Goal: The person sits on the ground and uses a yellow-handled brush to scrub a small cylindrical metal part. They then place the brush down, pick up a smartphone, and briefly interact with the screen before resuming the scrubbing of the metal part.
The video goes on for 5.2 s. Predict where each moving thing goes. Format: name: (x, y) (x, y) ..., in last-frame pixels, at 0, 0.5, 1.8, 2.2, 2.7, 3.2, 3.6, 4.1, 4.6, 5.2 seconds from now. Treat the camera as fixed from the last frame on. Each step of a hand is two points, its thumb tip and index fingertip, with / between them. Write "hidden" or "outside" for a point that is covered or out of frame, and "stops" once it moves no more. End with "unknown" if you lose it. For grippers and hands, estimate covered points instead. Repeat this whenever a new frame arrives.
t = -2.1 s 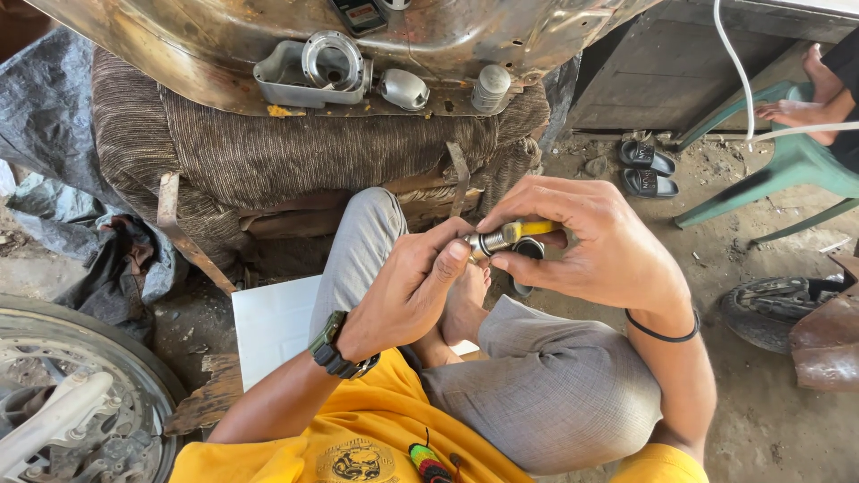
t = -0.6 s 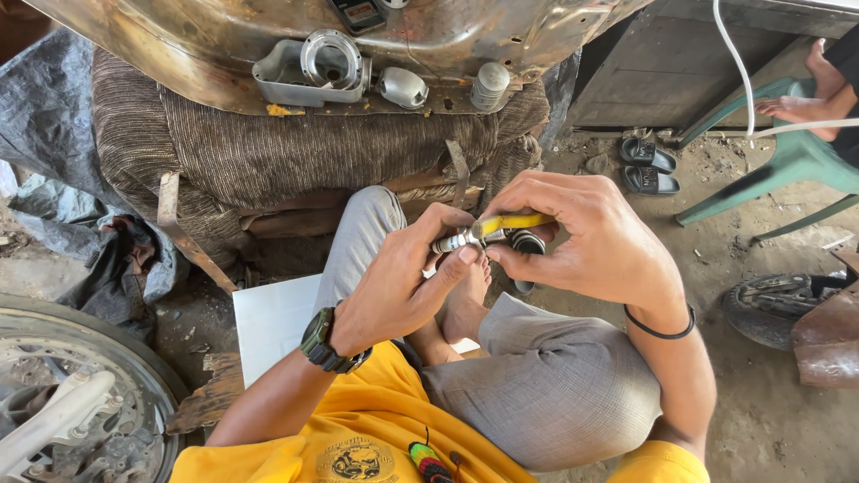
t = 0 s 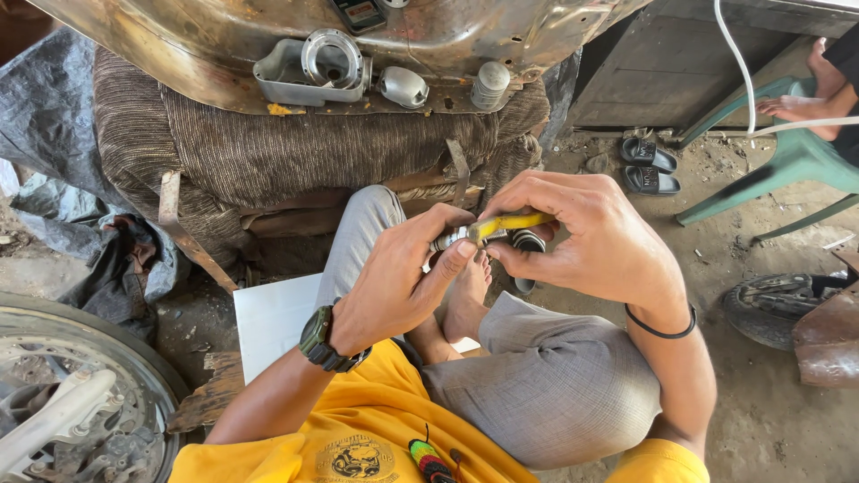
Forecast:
yellow-handled brush: (505, 224) (503, 225) (500, 228) (498, 230) (495, 234) (494, 237) (491, 237) (501, 232) (496, 233) (491, 235)
left hand: (469, 246)/(472, 228) (467, 242)/(474, 229) (476, 260)/(470, 226) (465, 252)/(468, 225) (462, 250)/(473, 236) (460, 240)/(449, 268) (457, 227)/(446, 282) (476, 264)/(474, 226) (469, 261)/(468, 235) (462, 236)/(438, 285)

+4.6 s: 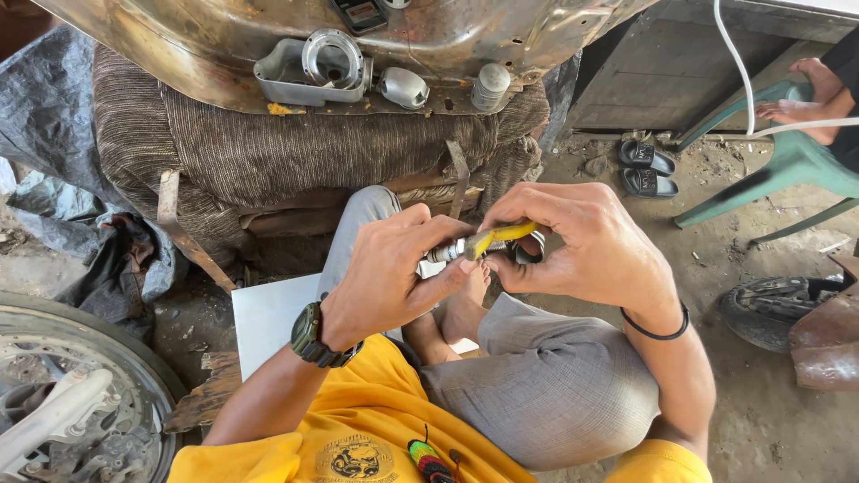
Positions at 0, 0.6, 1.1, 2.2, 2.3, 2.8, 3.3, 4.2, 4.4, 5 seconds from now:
small cylindrical metal part (spark plug): (459, 248) (470, 252) (481, 246) (463, 253) (463, 254) (469, 258) (467, 248) (460, 258) (470, 256) (468, 249)
left hand: (470, 261)/(469, 235) (463, 236)/(439, 285) (459, 230)/(447, 275) (469, 263)/(472, 243) (467, 258)/(474, 250) (463, 237)/(445, 300) (469, 272)/(472, 231) (473, 268)/(467, 255) (469, 253)/(455, 291) (489, 290)/(476, 226)
right hand: (487, 250)/(489, 232) (482, 256)/(486, 233) (483, 253)/(489, 228) (487, 258)/(493, 234) (485, 261)/(492, 235) (486, 263)/(486, 237) (500, 252)/(499, 226) (492, 256)/(496, 236) (499, 258)/(499, 241) (511, 251)/(503, 234)

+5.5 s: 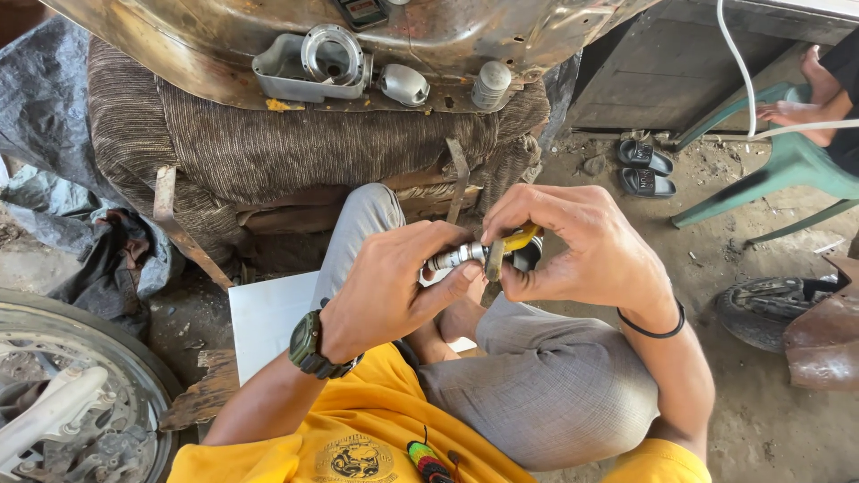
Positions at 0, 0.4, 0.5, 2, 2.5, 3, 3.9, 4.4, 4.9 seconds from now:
small cylindrical metal part (spark plug): (464, 255) (473, 259) (473, 261) (458, 249) (460, 253) (456, 266) (452, 251) (452, 261) (450, 274)
yellow-handled brush: (506, 246) (504, 251) (503, 251) (502, 239) (505, 245) (513, 265) (520, 235) (512, 256) (517, 282)
left hand: (474, 271)/(466, 246) (467, 250)/(454, 290) (467, 247)/(452, 290) (460, 257)/(455, 270) (471, 269)/(457, 252) (468, 278)/(450, 287) (459, 266)/(443, 268) (457, 272)/(441, 274) (449, 277)/(434, 299)
right hand: (506, 255)/(499, 239) (501, 262)/(498, 245) (501, 263)/(496, 244) (466, 245)/(493, 260) (465, 236)/(490, 255) (468, 260)/(481, 264) (458, 247)/(459, 231) (460, 266)/(448, 242) (466, 284)/(467, 264)

